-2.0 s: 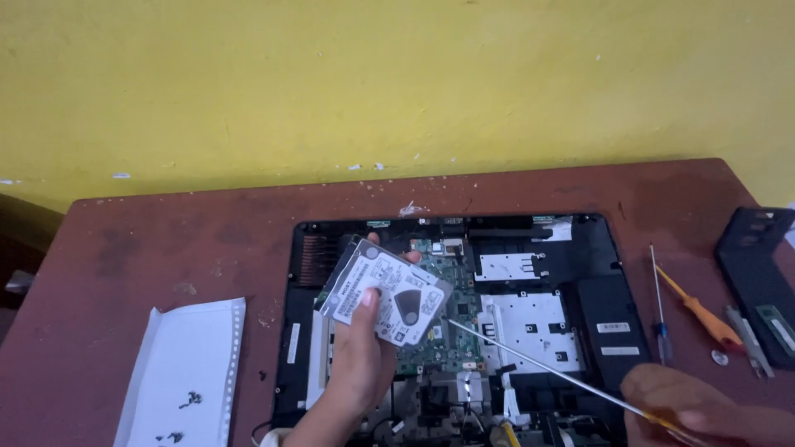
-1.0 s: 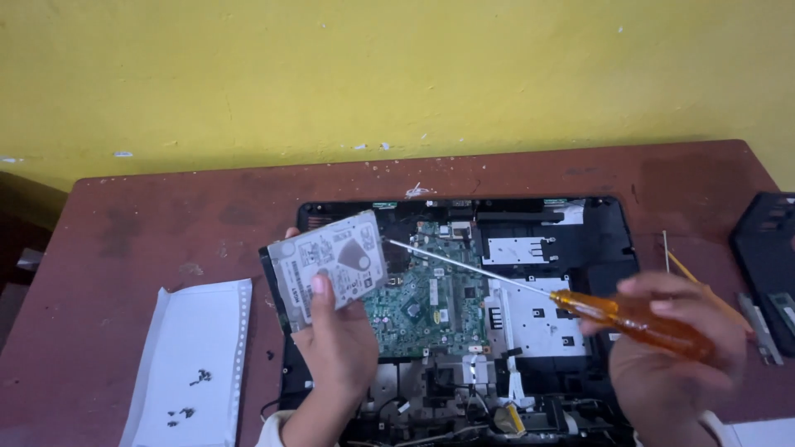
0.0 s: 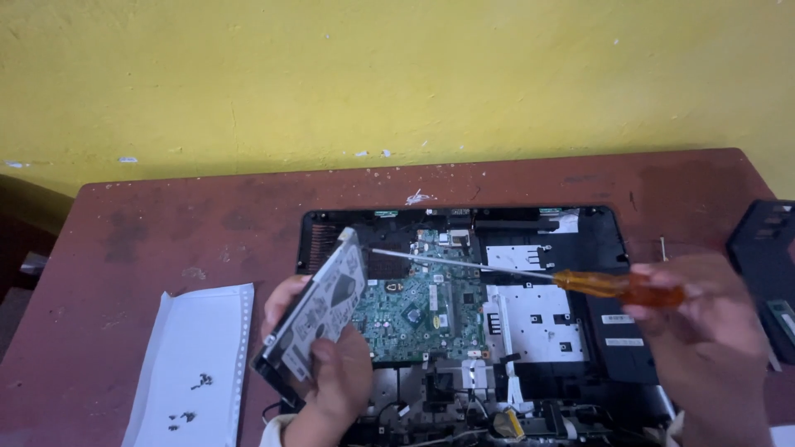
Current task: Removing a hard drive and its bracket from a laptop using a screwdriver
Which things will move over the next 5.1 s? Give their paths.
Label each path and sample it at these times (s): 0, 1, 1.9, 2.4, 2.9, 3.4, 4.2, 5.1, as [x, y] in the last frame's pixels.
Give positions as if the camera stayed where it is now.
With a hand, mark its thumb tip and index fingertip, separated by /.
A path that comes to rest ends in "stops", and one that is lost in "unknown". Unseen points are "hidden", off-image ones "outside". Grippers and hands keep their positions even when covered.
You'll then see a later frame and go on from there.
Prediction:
laptop hard drive with metal bracket: [316, 315] [320, 316] [320, 309] [312, 309] [312, 319] [320, 316] [340, 277] [444, 311]
long screwdriver with translucent amber handle: [547, 277] [526, 284] [541, 288] [526, 292] [530, 299] [542, 303] [565, 227] [581, 252]
left hand: [323, 342]/[280, 312] [322, 350]/[280, 320] [320, 334]/[285, 299] [314, 333]/[278, 298] [320, 354]/[280, 323] [324, 353]/[285, 320] [329, 293]/[292, 251] [438, 320]/[428, 309]
right hand: [639, 303]/[672, 274] [595, 309]/[573, 274] [606, 321]/[608, 280] [598, 318]/[594, 281] [599, 336]/[602, 280] [601, 345]/[611, 293] [570, 285]/[562, 269] [511, 331]/[535, 316]

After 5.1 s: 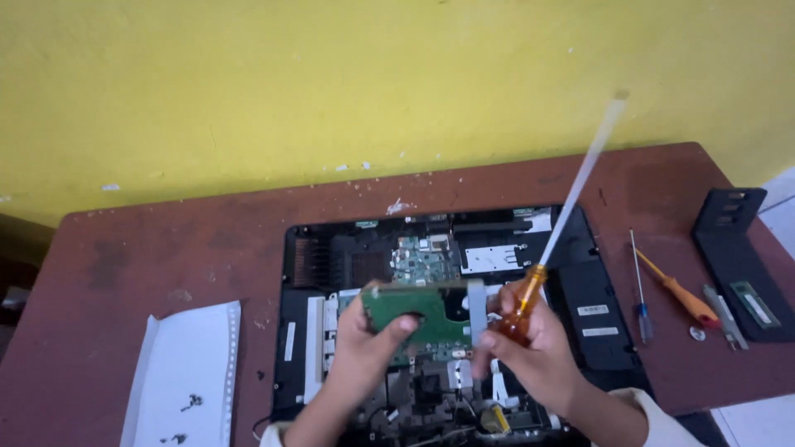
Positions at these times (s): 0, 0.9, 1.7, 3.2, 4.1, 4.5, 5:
laptop hard drive with metal bracket: [422, 314] [384, 278] [374, 276] stops
long screwdriver with translucent amber handle: [549, 248] [516, 284] [485, 283] [485, 287] stops
left hand: [415, 323]/[407, 314] [357, 336]/[361, 293] [349, 325]/[344, 295] [345, 330]/[343, 298] stops
right hand: [489, 329]/[511, 313] [510, 298]/[490, 295] [523, 321]/[501, 283] [519, 326]/[500, 285] stops

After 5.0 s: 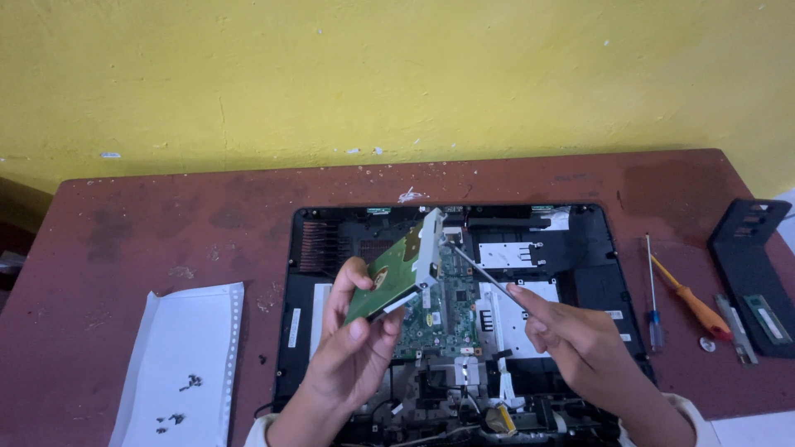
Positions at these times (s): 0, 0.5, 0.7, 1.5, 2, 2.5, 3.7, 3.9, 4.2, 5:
laptop hard drive with metal bracket: [397, 271] [398, 271] [393, 276] [407, 289] [405, 283] [418, 290] [395, 277] [373, 265] [372, 264] [380, 267]
long screwdriver with translucent amber handle: [503, 288] [507, 288] [507, 286] [529, 295] [520, 292] [526, 298] [465, 297] [483, 304] [481, 264] [491, 288]
left hand: [365, 324]/[363, 289] [363, 319]/[364, 291] [343, 280]/[362, 294] [391, 296]/[383, 253] [389, 292]/[382, 254] [404, 297]/[405, 262] [378, 289]/[393, 245] [356, 284]/[365, 248] [351, 283]/[365, 245] [361, 285]/[373, 248]
right hand: [539, 329]/[521, 283] [539, 321]/[519, 281] [536, 309]/[511, 274] [533, 301]/[533, 298] [531, 312]/[517, 282] [532, 308]/[534, 306] [473, 303]/[466, 306] [476, 305]/[470, 310] [516, 312]/[492, 259] [530, 316]/[503, 284]

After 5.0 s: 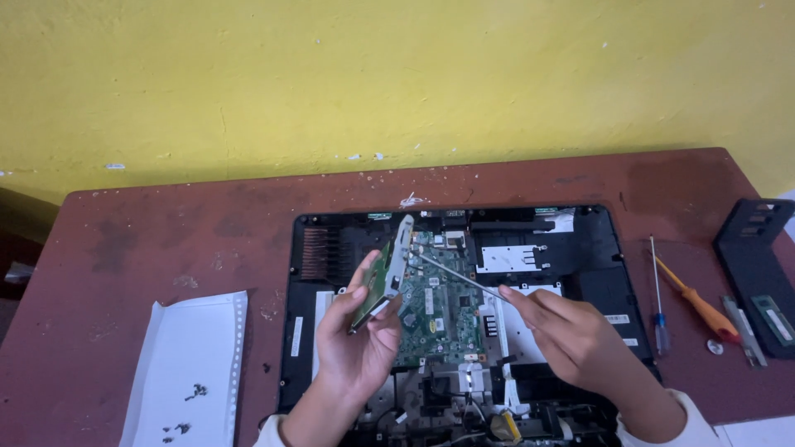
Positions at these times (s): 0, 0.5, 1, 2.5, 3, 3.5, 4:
laptop hard drive with metal bracket: [383, 274] [381, 275] [371, 270] [377, 276] [377, 275] [433, 309] [474, 360]
long screwdriver with translucent amber handle: [494, 294] [499, 285] [520, 279] [521, 280] [523, 277] [578, 250] [501, 246]
left hand: [363, 294]/[375, 256] [366, 294]/[373, 256] [355, 292]/[362, 260] [358, 293]/[368, 257] [357, 292]/[368, 257] [412, 317]/[402, 275] [464, 364]/[462, 350]
right hand: [535, 322]/[506, 290] [548, 315]/[511, 282] [552, 302]/[546, 262] [563, 293]/[550, 280] [565, 293]/[553, 279] [559, 320]/[545, 295] [520, 301]/[485, 291]

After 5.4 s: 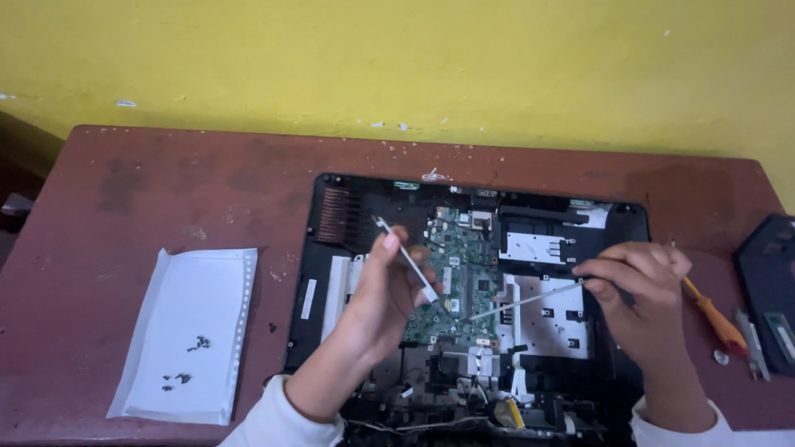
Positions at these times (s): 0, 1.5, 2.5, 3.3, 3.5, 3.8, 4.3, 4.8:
laptop hard drive with metal bracket: [407, 261] [423, 277] stops
long screwdriver with translucent amber handle: [569, 287] [570, 288] [566, 276] [554, 271] [562, 267] [566, 271] [565, 279] [586, 282]
left hand: [392, 236]/[397, 240] [413, 239]/[426, 259] [410, 231]/[424, 257] stops
right hand: [590, 281]/[576, 273] [616, 290]/[607, 251] [651, 254]/[631, 251] [648, 242]/[625, 231] [667, 254]/[634, 243] [666, 253]/[645, 268] [680, 261]/[676, 281] [699, 246]/[666, 251]

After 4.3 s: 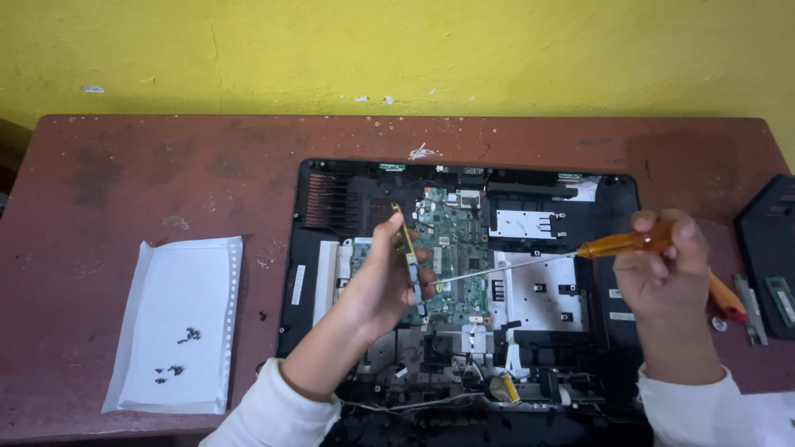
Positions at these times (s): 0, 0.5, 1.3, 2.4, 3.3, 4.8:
long screwdriver with translucent amber handle: [563, 255] [585, 257] [571, 249] stops
right hand: [684, 231]/[679, 252] [705, 215]/[670, 221] [701, 216]/[665, 225] [703, 215]/[668, 225] [702, 218]/[664, 225] [691, 216]/[660, 228]

